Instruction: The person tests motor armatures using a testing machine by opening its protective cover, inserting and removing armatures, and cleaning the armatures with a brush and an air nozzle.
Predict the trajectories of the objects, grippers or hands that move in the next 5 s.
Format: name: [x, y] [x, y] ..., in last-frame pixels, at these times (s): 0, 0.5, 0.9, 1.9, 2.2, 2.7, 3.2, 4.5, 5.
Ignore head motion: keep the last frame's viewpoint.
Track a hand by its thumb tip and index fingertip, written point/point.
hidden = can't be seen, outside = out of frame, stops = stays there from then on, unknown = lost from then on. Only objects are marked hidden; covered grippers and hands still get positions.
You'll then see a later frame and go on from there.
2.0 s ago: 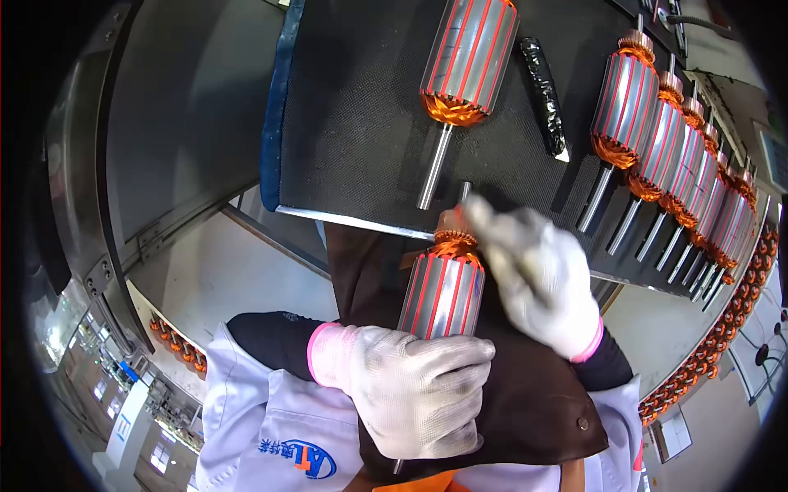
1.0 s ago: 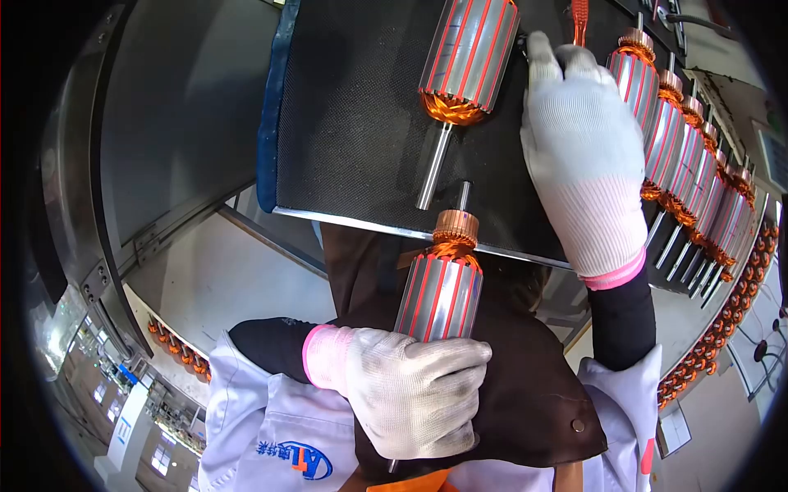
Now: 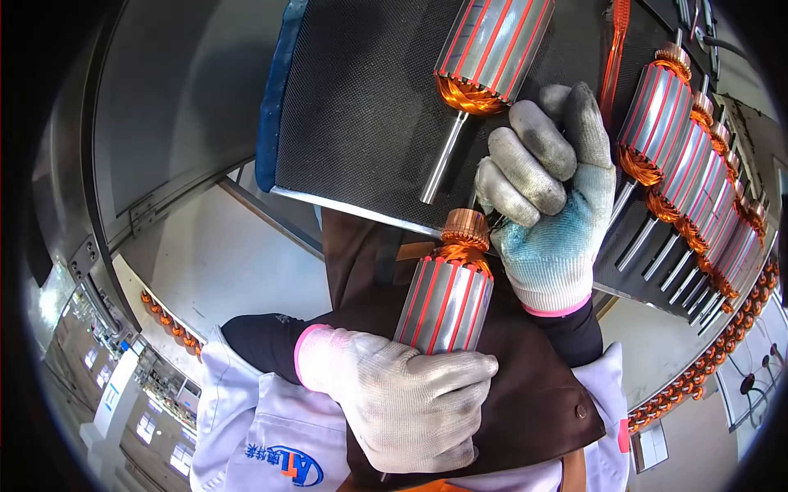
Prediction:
motor armature with red stripes and copper windings: [443, 312] [444, 312] [444, 312] [431, 318] [428, 315] stops
black tape-wrapped scraper blade: [523, 203] [520, 202] [522, 204] [528, 216] [533, 216] [533, 213] [535, 217] [526, 212] [516, 208]
left hand: [447, 433]/[458, 413] [441, 437]/[454, 414] [451, 427]/[450, 418] [431, 441]/[440, 432] [429, 447]/[447, 434] [423, 438]/[439, 427] [425, 434]/[435, 421] [424, 442]/[441, 427] [423, 450]/[442, 432]
right hand: [594, 99]/[569, 110] [592, 96]/[575, 118] [583, 93]/[567, 119] [590, 122]/[575, 140] [585, 124]/[566, 137] [588, 124]/[571, 135] [602, 129]/[573, 149] [554, 93]/[530, 135] [537, 90]/[518, 112]

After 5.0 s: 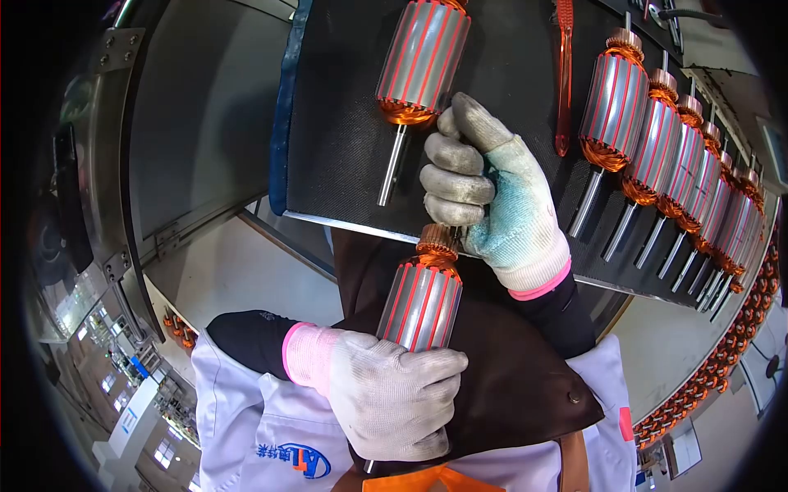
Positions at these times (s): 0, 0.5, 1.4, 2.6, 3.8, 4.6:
motor armature with red stripes and copper windings: [420, 315] [421, 310] [156, 436] [54, 262] stops
black tape-wrapped scraper blade: [468, 203] [470, 217] [477, 262] [477, 262] hidden hidden
left hand: [413, 437]/[430, 418] [410, 427]/[421, 412] outside [81, 341]/[79, 320] [218, 334]/[188, 336] [185, 314]/[187, 293]
right hand: [477, 103]/[458, 124] [541, 132]/[536, 104] unknown

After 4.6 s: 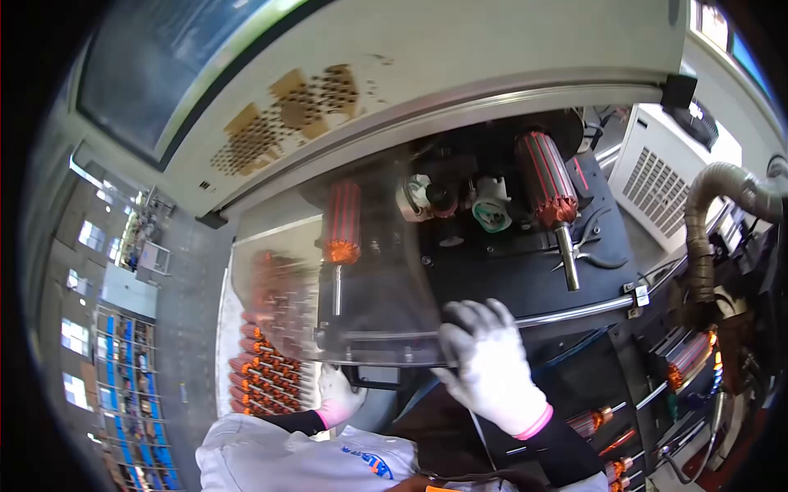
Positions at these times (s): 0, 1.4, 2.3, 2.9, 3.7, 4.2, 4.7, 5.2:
motor armature with red stripes and copper windings: [342, 219] [342, 219] [342, 219] [342, 219] [345, 217] [340, 219] [320, 225] [320, 225]
transparent sliding protective cover: [339, 271] [358, 230] [389, 243] [379, 247] [454, 253] [449, 249] [366, 251] [371, 248]
left hand: [348, 349]/[353, 331] [318, 305]/[316, 304] [270, 281]/[306, 289] [267, 302]/[293, 318] [336, 217]/[366, 256] [340, 230]/[370, 265] [265, 293]/[298, 307] [270, 293]/[298, 313]
right hand: [443, 365]/[446, 335] [459, 366]/[470, 339] [438, 366]/[446, 334] [424, 365]/[434, 336] [491, 348]/[508, 322] [483, 352]/[502, 329] [415, 363]/[434, 342] [415, 362]/[436, 339]

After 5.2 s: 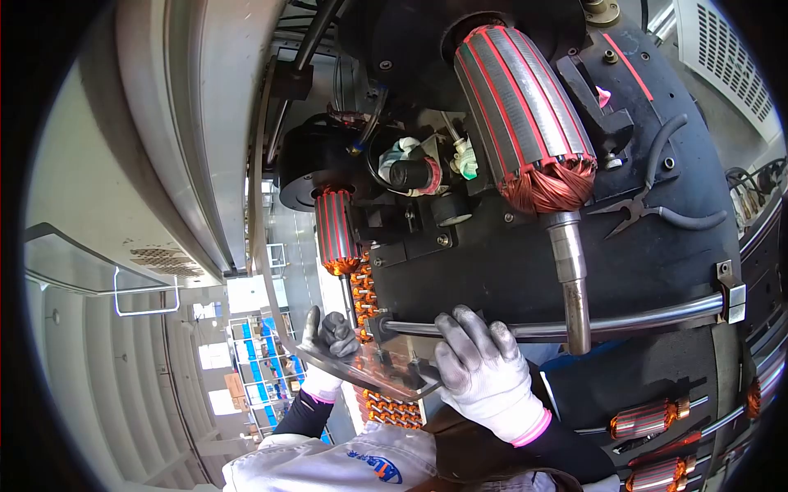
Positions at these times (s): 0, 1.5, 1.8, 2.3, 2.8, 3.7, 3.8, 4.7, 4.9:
motor armature with red stripes and copper windings: [336, 226] [335, 224] [336, 225] [339, 230] [339, 230] [339, 230] [339, 230] [298, 363] [320, 374]
transparent sliding protective cover: [320, 293] [353, 320] [352, 323] [325, 292] [319, 293] [306, 333] [308, 327] [302, 365] [302, 365]
left hand: [312, 308]/[336, 323] [315, 248]/[359, 270] [317, 245]/[365, 269] [301, 298]/[337, 302] [310, 310]/[333, 325] [308, 318]/[338, 319] [310, 297]/[339, 298] [295, 427]/[299, 406] [305, 356]/[316, 342]
right hand: [436, 367]/[444, 352] [490, 393]/[504, 361] [495, 393]/[505, 364] [437, 371]/[460, 357] [427, 367]/[441, 357] [414, 384]/[398, 379] [414, 390]/[395, 382] [263, 386]/[268, 346] [268, 371]/[279, 332]

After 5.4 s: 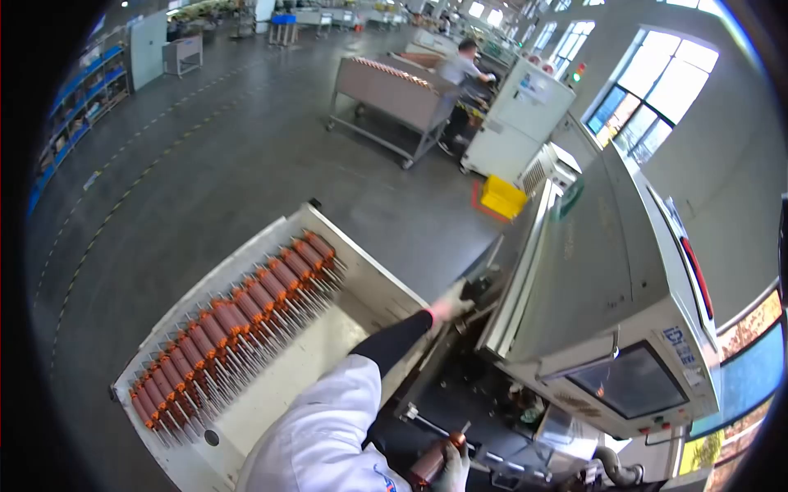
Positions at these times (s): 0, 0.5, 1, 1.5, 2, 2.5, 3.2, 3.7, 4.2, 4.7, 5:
motor armature with red stripes and copper windings: [432, 462] [427, 480] outside outside outside outside outside outside outside outside outside
green air blow gun with metal nozzle: [475, 288] [452, 261] [424, 409] [421, 478] [405, 481] [417, 483] [428, 481] [436, 479] stops
left hand: [471, 302]/[467, 279] [452, 251]/[455, 239] [422, 422]/[426, 400] [420, 486]/[413, 470] [400, 487]/[398, 475] [408, 488]/[410, 476] [418, 486]/[421, 474] [426, 482]/[431, 470] [428, 482]/[437, 469] [426, 484]/[438, 470] [421, 486]/[443, 467]
right hand: [441, 446]/[448, 434] [445, 463]/[450, 453] outside/[480, 480] [458, 478]/[446, 473] [458, 477]/[445, 468] [461, 480]/[450, 470] [478, 485]/[465, 472] [480, 485]/[468, 473] [481, 483]/[468, 469] [482, 485]/[470, 471] [487, 488]/[475, 473]

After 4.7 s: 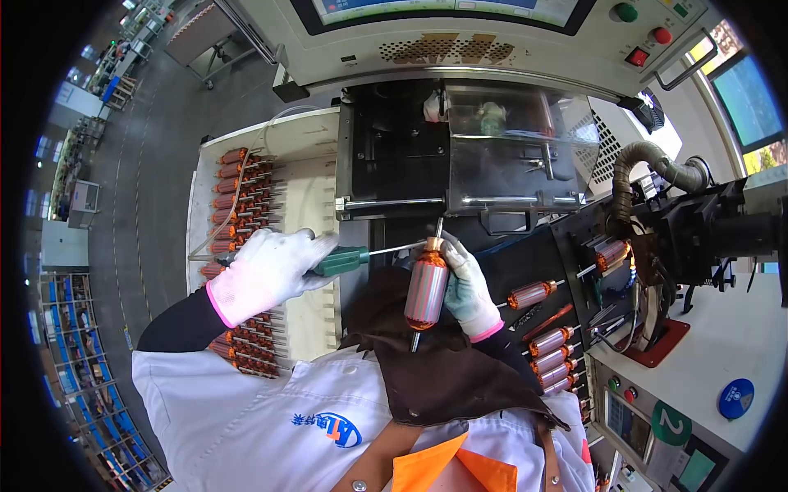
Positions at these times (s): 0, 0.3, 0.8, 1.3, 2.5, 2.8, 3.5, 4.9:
motor armature with red stripes and copper windings: [426, 292] [425, 293] [431, 297] [436, 308] [439, 305] [439, 308] [432, 299] [394, 231]
green air blow gun with metal nozzle: [340, 261] [342, 260] [334, 272] [328, 296] [329, 294] [331, 296] [203, 218] hidden
left hand: [327, 273]/[324, 248] [325, 280]/[331, 241] [319, 287]/[320, 253] [310, 308]/[327, 263] [309, 302]/[330, 259] [310, 306]/[329, 262] [230, 208]/[219, 170] [384, 255]/[391, 239]
right hand: [449, 243]/[432, 232] [453, 244]/[429, 230] [465, 249]/[439, 229] [476, 258]/[443, 233] [481, 258]/[447, 240] [482, 262]/[447, 238] [469, 262]/[445, 231] [404, 185]/[414, 150]

